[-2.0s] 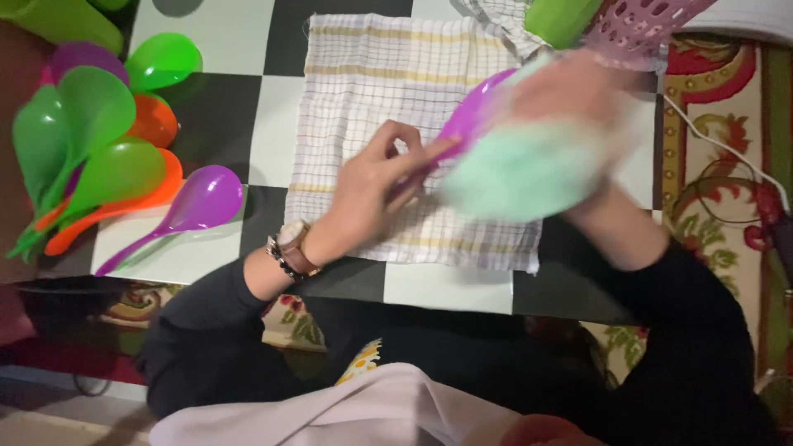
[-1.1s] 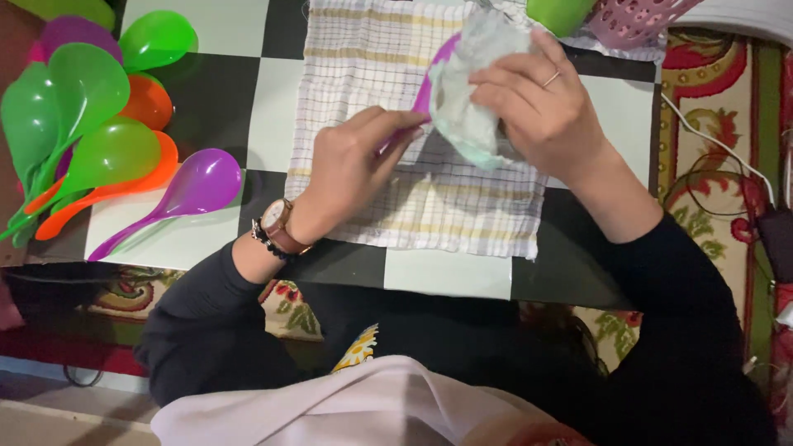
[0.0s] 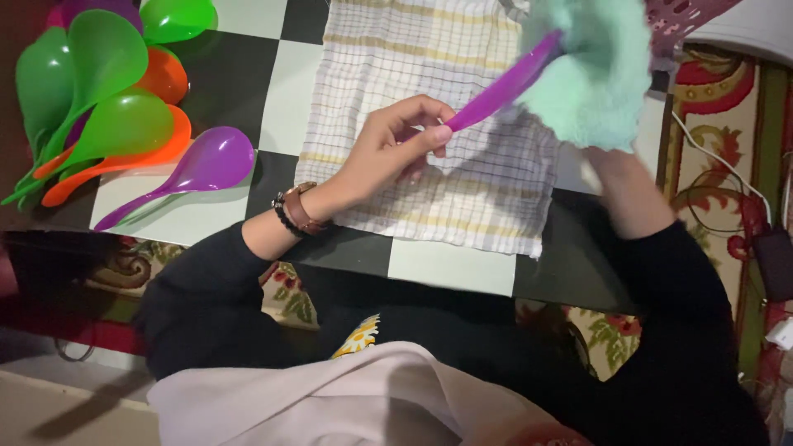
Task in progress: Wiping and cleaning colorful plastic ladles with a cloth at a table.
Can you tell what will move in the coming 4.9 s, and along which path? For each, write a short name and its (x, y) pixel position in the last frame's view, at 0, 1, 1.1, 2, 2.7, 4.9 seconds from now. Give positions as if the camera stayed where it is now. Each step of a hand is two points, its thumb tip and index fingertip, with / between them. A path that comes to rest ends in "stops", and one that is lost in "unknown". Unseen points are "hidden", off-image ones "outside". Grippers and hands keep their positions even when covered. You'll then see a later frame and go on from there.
purple plastic ladle: (502, 90) (482, 97) (485, 97) (377, 107) (391, 135) hidden
mint green wiping cloth: (592, 77) (556, 119) (527, 147) (479, 143) (474, 148) (476, 237)
left hand: (444, 134)/(454, 125) (445, 152)/(446, 139) (442, 151)/(445, 129) (443, 144)/(414, 65) (440, 143)/(428, 97) unknown
right hand: (547, 72)/(562, 38) (566, 120)/(538, 72) (541, 124)/(531, 75) (473, 159)/(465, 140) (498, 165)/(494, 142) (504, 224)/(499, 220)

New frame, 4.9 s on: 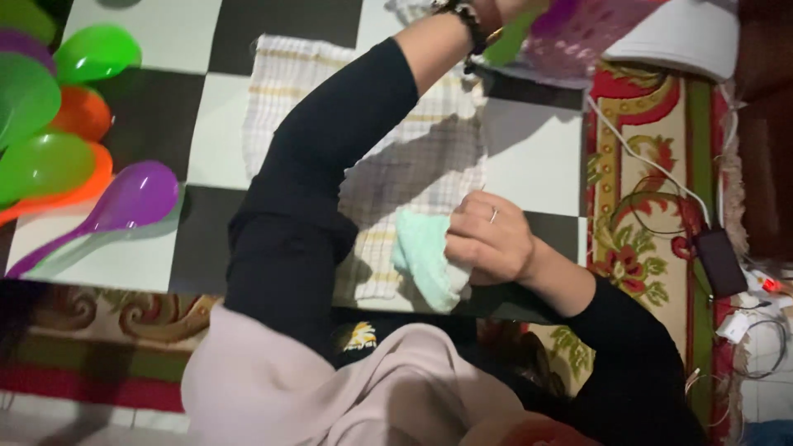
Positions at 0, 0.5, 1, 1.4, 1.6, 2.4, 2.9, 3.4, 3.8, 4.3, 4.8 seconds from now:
green plastic ladle: (19, 102) (19, 102) (103, 55) (168, 19) outside (368, 99) (371, 86) (336, 124) (322, 130) (345, 118) (336, 113)
mint green wiping cloth: (428, 255) (424, 236) (442, 218) (450, 187) (446, 96) (496, 91) (379, 135) (428, 130) (414, 129) (441, 115) (463, 97)
right hand: (453, 240)/(447, 237) (442, 239)/(437, 224) (461, 218)/(452, 199) (461, 187)/(462, 171) (469, 111)/(457, 94) (449, 124)/(452, 91) (403, 155)/(408, 116) (435, 132)/(439, 106) (428, 139)/(429, 128) (450, 125)/(466, 122) (438, 126)/(457, 73)

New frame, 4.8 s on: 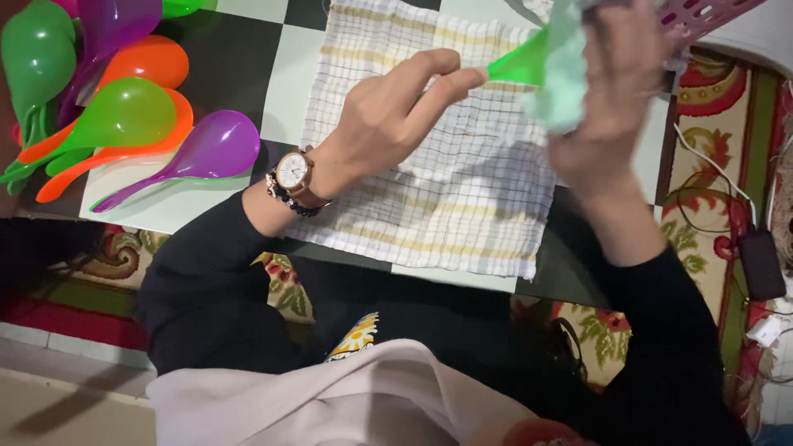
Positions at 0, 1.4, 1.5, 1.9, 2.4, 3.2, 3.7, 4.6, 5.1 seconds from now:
green plastic ladle: (523, 64) (559, 82) (567, 53) (570, 75) (564, 82) (497, 102) (508, 85) (554, 86) (546, 46)
mint green wiping cloth: (563, 68) (660, 65) (603, 94) (572, 118) (608, 105) (526, 111) (538, 113) (622, 92) (648, 75)
left hand: (444, 84)/(475, 65) (480, 122)/(488, 99) (480, 121)/(490, 110) (477, 123)/(484, 101) (474, 130)/(484, 104) (459, 107)/(471, 86) (424, 92)/(476, 70) (465, 124)/(470, 101) (461, 112)/(472, 110)
right hand: (525, 99)/(562, 39) (624, 73)/(629, 51) (576, 96)/(590, 63) (555, 109)/(597, 68) (582, 110)/(596, 70) (531, 109)/(538, 110) (504, 156)/(558, 89) (562, 113)/(585, 75) (629, 92)/(594, 76)

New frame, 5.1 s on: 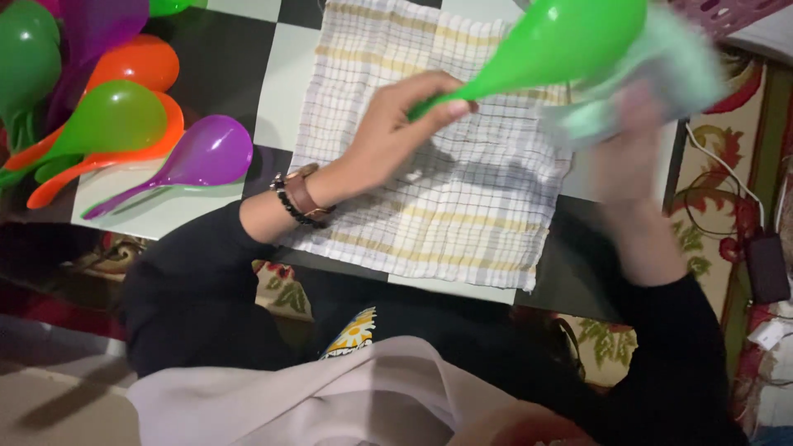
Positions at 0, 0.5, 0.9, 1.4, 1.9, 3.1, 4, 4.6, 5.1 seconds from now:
green plastic ladle: (551, 47) (552, 56) (567, 81) (567, 83) (568, 103) (531, 103) (580, 83) (526, 83) (526, 74)
mint green wiping cloth: (657, 77) (541, 133) (574, 130) (664, 99) (591, 141) (522, 167) (545, 152) (593, 122) (704, 106)
left hand: (462, 116)/(474, 112) (468, 131)/(472, 129) (472, 141)/(476, 126) (471, 135)/(472, 118) (469, 135)/(463, 116) (440, 105)/(478, 100) (464, 121)/(456, 109) (442, 85)/(424, 97) (452, 91)/(427, 81)
right hand: (637, 95)/(600, 77) (548, 149)/(531, 113) (569, 120)/(571, 94) (633, 111)/(609, 86) (592, 123)/(598, 89) (504, 129)/(516, 112) (520, 118)/(522, 109) (564, 111)/(572, 93) (567, 116)/(616, 73)

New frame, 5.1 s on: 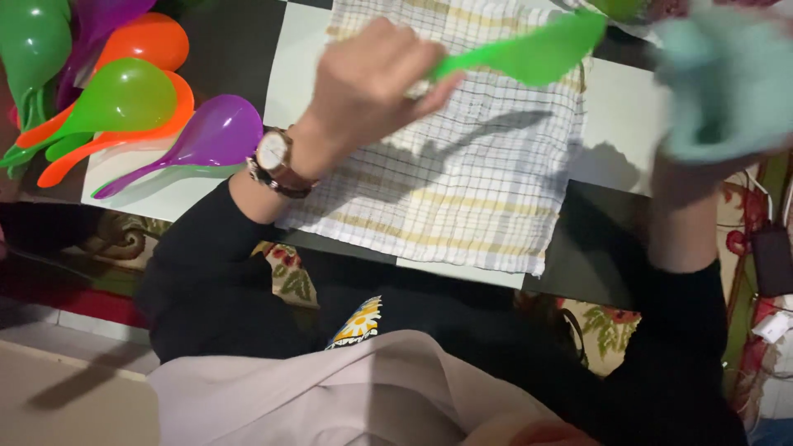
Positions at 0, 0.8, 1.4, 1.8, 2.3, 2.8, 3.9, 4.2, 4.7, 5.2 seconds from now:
green plastic ladle: (533, 55) (515, 89) (534, 85) (533, 84) (494, 116) (518, 100) outside (516, 21) (533, 9) (494, 85)
mint green wiping cloth: (721, 87) (560, 107) (583, 50) (583, 60) (532, 99) (559, 89) (708, 51) (572, 12) (525, 50) (544, 43)
left hand: (455, 73)/(429, 63) (467, 109)/(451, 82) (471, 107)/(449, 89) (472, 122)/(445, 96) (472, 128)/(456, 92) (467, 131)/(457, 85) (443, 72)/(458, 30) (456, 112)/(482, 65) (459, 110)/(484, 58) (465, 122)/(487, 82)
right hand: (575, 100)/(628, 53) (540, 105)/(547, 62) (584, 98)/(588, 41) (591, 90)/(585, 69) (545, 92)/(560, 77) (565, 91)/(587, 74) (637, 58)/(668, 17) (519, 62)/(514, 50) (544, 68)/(531, 65) (546, 71)/(538, 51)

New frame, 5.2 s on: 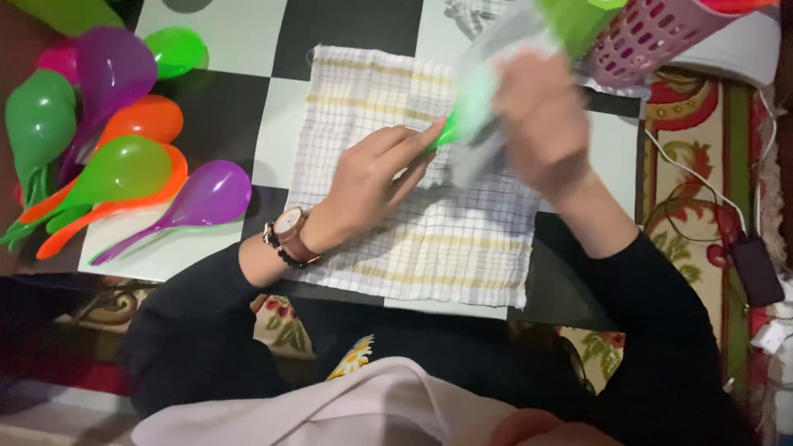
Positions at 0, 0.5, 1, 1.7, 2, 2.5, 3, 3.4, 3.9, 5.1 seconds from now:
green plastic ladle: (449, 129) (541, 87) (475, 120) (477, 119) (489, 89) (500, 79) (491, 97) (459, 102) (469, 101) (465, 88)
mint green wiping cloth: (486, 93) (468, 102) (501, 113) (525, 122) (528, 131) (507, 114) (598, 63) (671, 67) (420, 144) (461, 126)
left hand: (428, 161)/(441, 127) (423, 167)/(433, 148) (415, 162)/(438, 134) (414, 146)/(433, 126) (416, 148)/(429, 117) (420, 148)/(428, 117) (422, 154)/(428, 127) (390, 129)/(405, 105) (388, 143)/(398, 132) (392, 139)/(401, 128)
right hand: (491, 115)/(482, 100) (465, 140)/(465, 109) (502, 112)/(487, 77) (542, 112)/(517, 100) (505, 131)/(506, 92) (478, 131)/(512, 89) (539, 95)/(535, 74) (576, 91)/(598, 63) (455, 146)/(445, 123) (472, 129)/(474, 118)

